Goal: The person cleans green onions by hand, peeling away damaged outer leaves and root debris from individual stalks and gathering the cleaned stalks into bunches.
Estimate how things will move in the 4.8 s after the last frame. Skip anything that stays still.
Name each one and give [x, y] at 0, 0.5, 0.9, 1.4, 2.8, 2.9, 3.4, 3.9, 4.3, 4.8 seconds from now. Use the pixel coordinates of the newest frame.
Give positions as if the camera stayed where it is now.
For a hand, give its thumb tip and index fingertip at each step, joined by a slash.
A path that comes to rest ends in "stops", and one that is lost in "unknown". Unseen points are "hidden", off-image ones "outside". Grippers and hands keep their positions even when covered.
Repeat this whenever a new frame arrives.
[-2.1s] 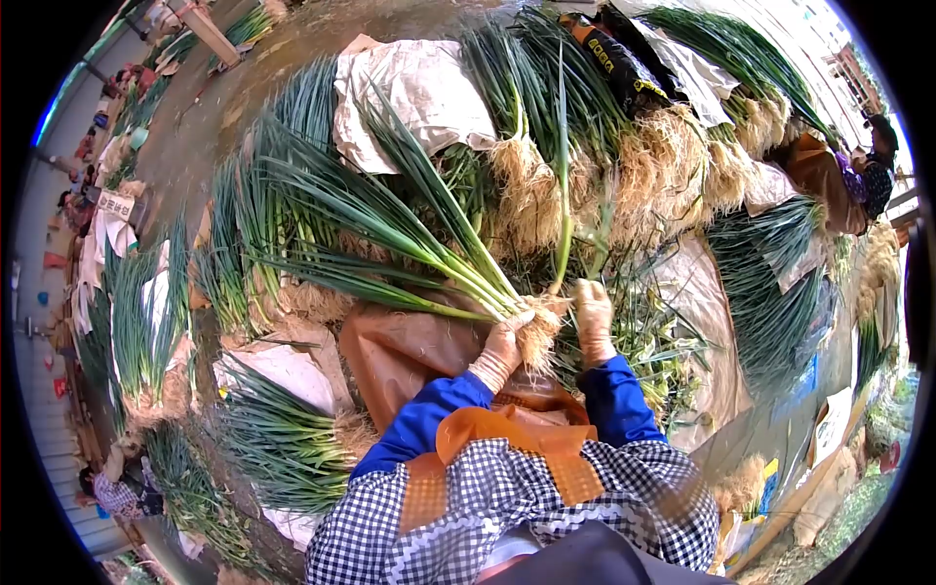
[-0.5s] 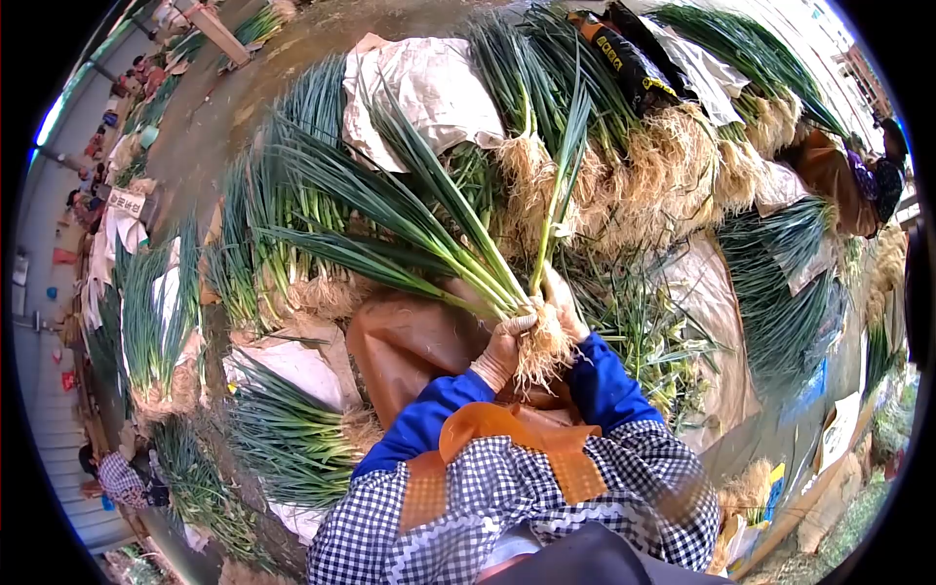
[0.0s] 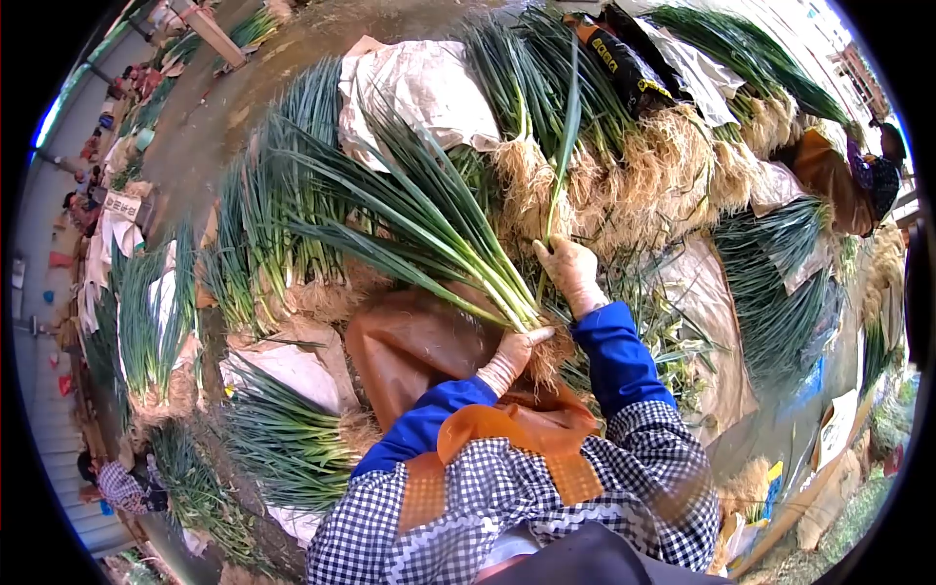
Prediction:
bunch of green onions: [456, 254] [455, 256] [452, 258] [440, 241] [459, 249] [460, 252] [454, 247] [447, 245] [432, 227] [410, 223]
left hand: [547, 329]/[546, 315] [541, 323]/[542, 309] [533, 316]/[532, 304] [512, 316]/[523, 303] [540, 325]/[541, 308] [542, 325]/[542, 311] [528, 313]/[535, 296] [522, 314]/[530, 300] [493, 310]/[520, 289] [478, 295]/[505, 258]
right hand: [539, 245]/[555, 255] [584, 303]/[586, 311] [558, 310]/[555, 310] [521, 278]/[525, 289] [588, 294]/[594, 299] [570, 255]/[570, 254] [619, 339]/[628, 337] [545, 250]/[551, 262] [617, 322]/[625, 321] [592, 157]/[599, 162]

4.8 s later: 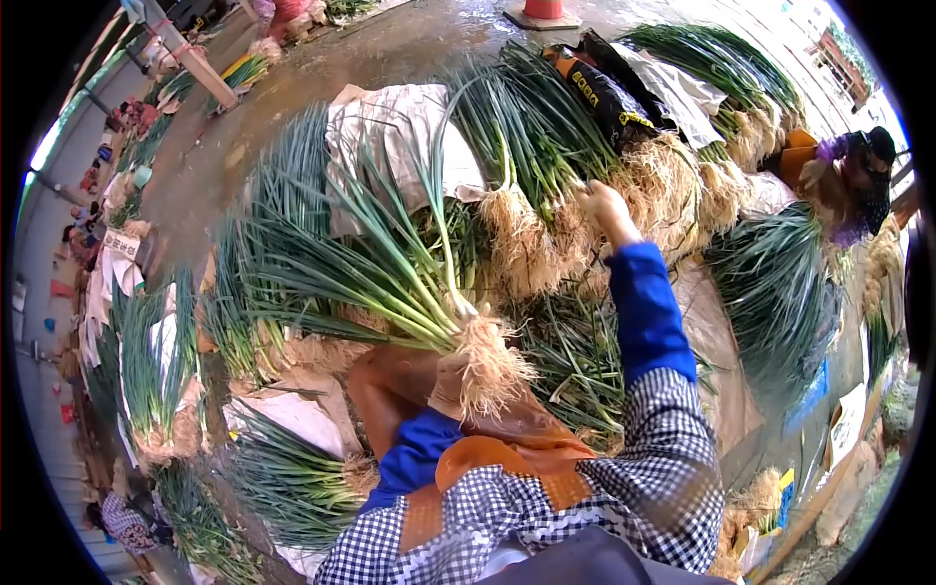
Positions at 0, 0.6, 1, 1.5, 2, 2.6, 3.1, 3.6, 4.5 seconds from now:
bunch of green onions: [398, 285] [446, 310] [448, 311] [441, 306] [443, 306] [446, 304] [452, 307] [439, 308] [355, 320]
left hand: [466, 352]/[491, 314] [537, 375]/[546, 361] [534, 375]/[540, 356] [521, 368]/[533, 353] [531, 367]/[529, 347] [529, 366]/[533, 350] [531, 373]/[542, 355] [509, 372]/[527, 350] [382, 409]/[409, 397]
right hand: [576, 199]/[584, 202] [557, 301]/[556, 299] [560, 303]/[554, 308] [561, 375]/[563, 361] [541, 300]/[551, 304] [546, 317]/[548, 321] [549, 341]/[555, 349] [591, 342]/[601, 336] [575, 246]/[572, 248]

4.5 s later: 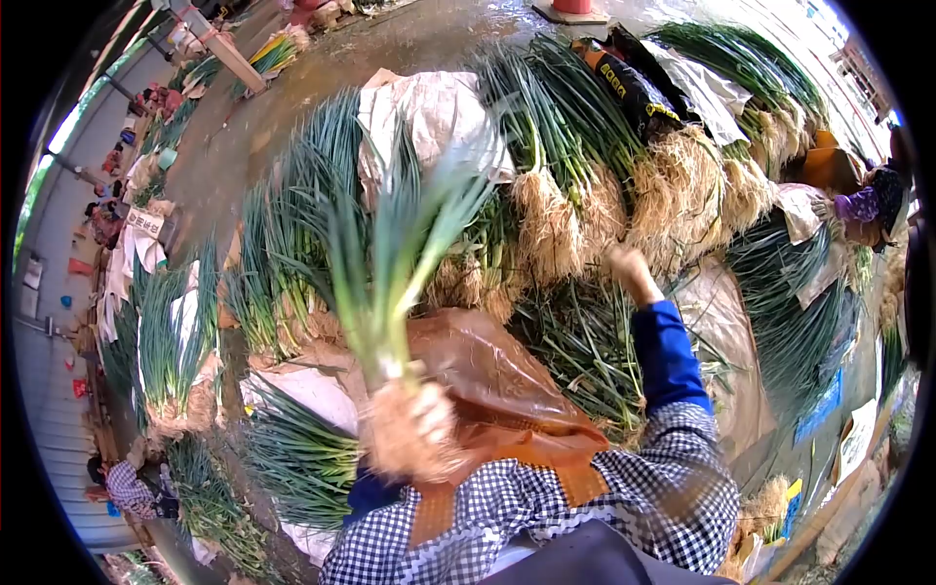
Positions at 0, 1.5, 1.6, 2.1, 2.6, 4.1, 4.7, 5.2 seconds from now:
bunch of green onions: [383, 285] [453, 306] [454, 307] [455, 303] [436, 286] [298, 318] [375, 347] [317, 354]
left hand: [404, 376]/[432, 364] [530, 357]/[541, 341] [527, 357]/[538, 341] [520, 360]/[536, 338] [434, 340]/[474, 321] [187, 471]/[184, 423] [273, 451]/[276, 384] [213, 479]/[219, 404]
right hand: [601, 231]/[598, 233] [554, 293]/[559, 298] [575, 330]/[570, 339] [558, 337]/[568, 347] [520, 360]/[499, 365] [504, 302]/[501, 297] [415, 410]/[380, 410] [410, 367]/[394, 344]

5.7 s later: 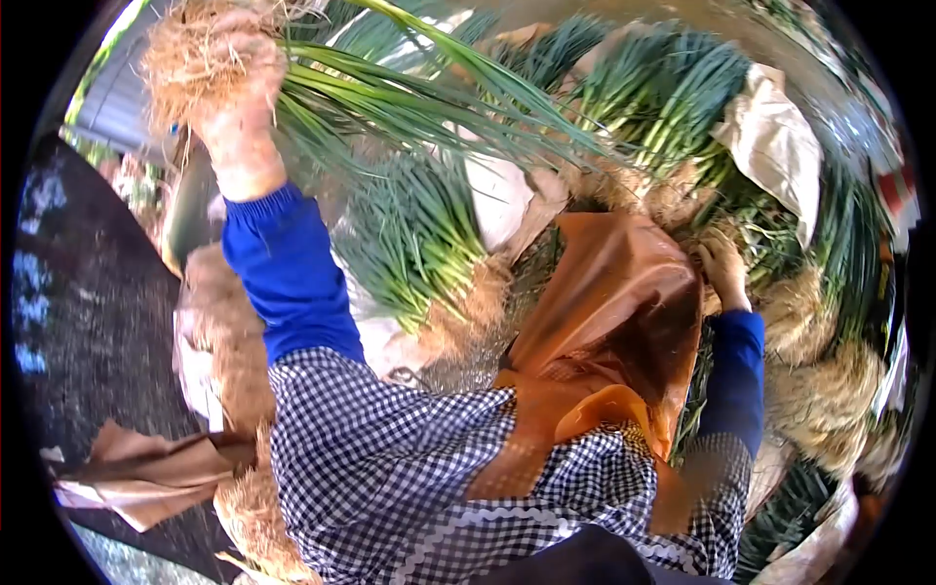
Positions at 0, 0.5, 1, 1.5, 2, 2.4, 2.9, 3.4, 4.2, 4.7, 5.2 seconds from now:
bunch of green onions: [358, 88] [334, 232] [373, 269] [388, 244] [388, 244] [388, 244] hidden hidden hidden hidden hidden
bunch of green onions: hidden hidden hidden hidden hidden [838, 257] [787, 296] [791, 294] [801, 294] [778, 261] [786, 256]
left hand: [204, 73]/[254, 27] [380, 263]/[377, 263] [416, 307]/[402, 306] [455, 324]/[456, 319] [429, 289]/[424, 289] [674, 247]/[683, 242] [733, 352]/[735, 355] [732, 366]/[735, 350] [735, 338]/[737, 342] [740, 301]/[748, 311] [768, 326]/[766, 328]
right hand: [700, 248]/[701, 243] [755, 321]/[755, 310] [736, 359]/[738, 354] [712, 402]/[710, 406] [825, 310]/[825, 318] [823, 298]/[816, 299] [751, 353]/[748, 361] [754, 342]/[751, 357] [766, 339]/[762, 336] [783, 325]/[775, 326] [815, 304]/[806, 311]

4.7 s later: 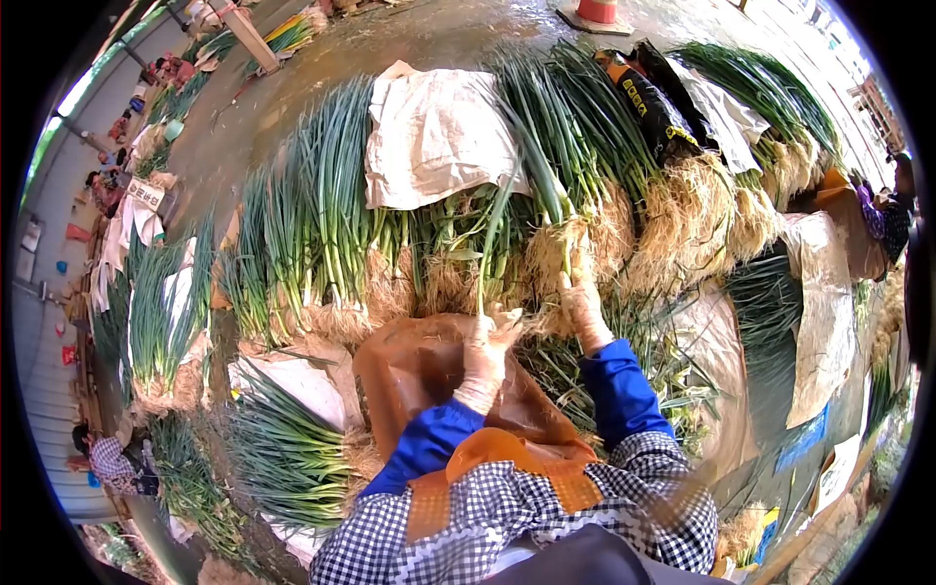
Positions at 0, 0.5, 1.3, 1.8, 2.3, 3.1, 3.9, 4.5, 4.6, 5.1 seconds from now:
bunch of green onions: [490, 249] [482, 249] [489, 277] [504, 279] [497, 283] [491, 275] [479, 278] [433, 300] [475, 303] [499, 293]
left hand: [488, 316]/[504, 311] [520, 313]/[522, 314] [544, 359]/[535, 349] [549, 359]/[536, 355] [541, 351]/[539, 335] [520, 331]/[522, 330] [518, 344]/[521, 322] [488, 376]/[487, 378] [513, 371]/[519, 364] [555, 358]/[560, 354]
right hand: [548, 280]/[545, 285] [557, 232]/[560, 241] [527, 289]/[543, 295] [538, 271]/[554, 283] [614, 354]/[623, 360] [605, 334]/[613, 336] [570, 310]/[569, 304] [540, 322]/[540, 332] [533, 318]/[546, 330] [564, 299]/[556, 314]

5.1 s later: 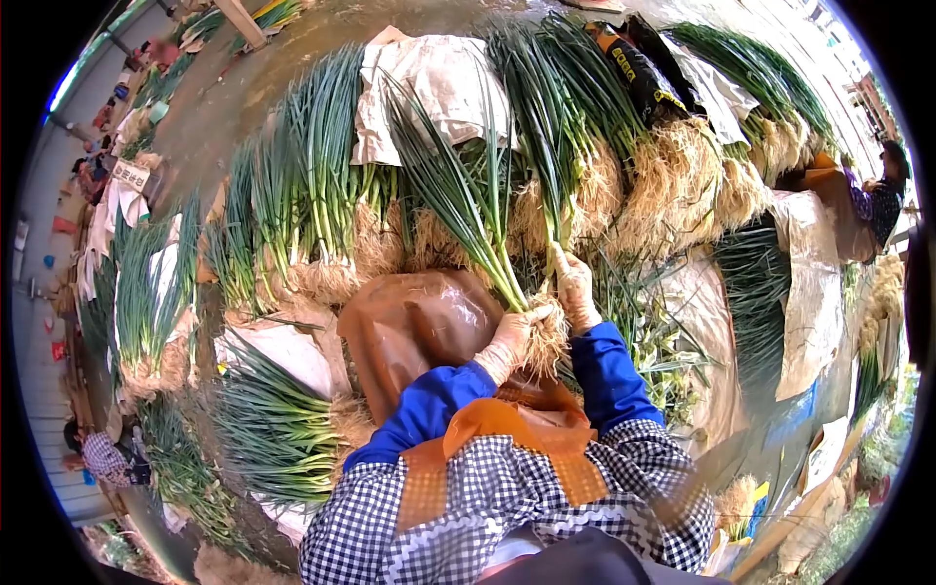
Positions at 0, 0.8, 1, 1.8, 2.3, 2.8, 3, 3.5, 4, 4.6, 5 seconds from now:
bunch of green onions: [490, 241] [492, 243] [498, 240] [482, 243] [491, 242] [487, 243] [483, 245] [477, 236] [485, 238] [359, 221] [458, 246]
green onion stalk: hidden hidden hidden hidden hidden hidden hidden hidden hidden [565, 130] [558, 215]
left hand: [547, 307]/[552, 304] [539, 316]/[536, 310] [531, 313]/[535, 311] [512, 315]/[520, 308] [522, 309]/[523, 300] [530, 315]/[523, 298] [525, 312]/[517, 300] [529, 316]/[515, 304] [527, 311]/[528, 302] [412, 319]/[404, 305] [532, 316]/[535, 306]
right hand: [555, 248]/[547, 263] [548, 231]/[562, 247] [540, 314]/[559, 327] [524, 249]/[514, 260] [545, 298]/[551, 284] [544, 308]/[540, 287] [531, 313]/[528, 312] [496, 235]/[503, 224] [570, 218]/[563, 232] [555, 180]/[578, 176] [557, 275]/[565, 270]

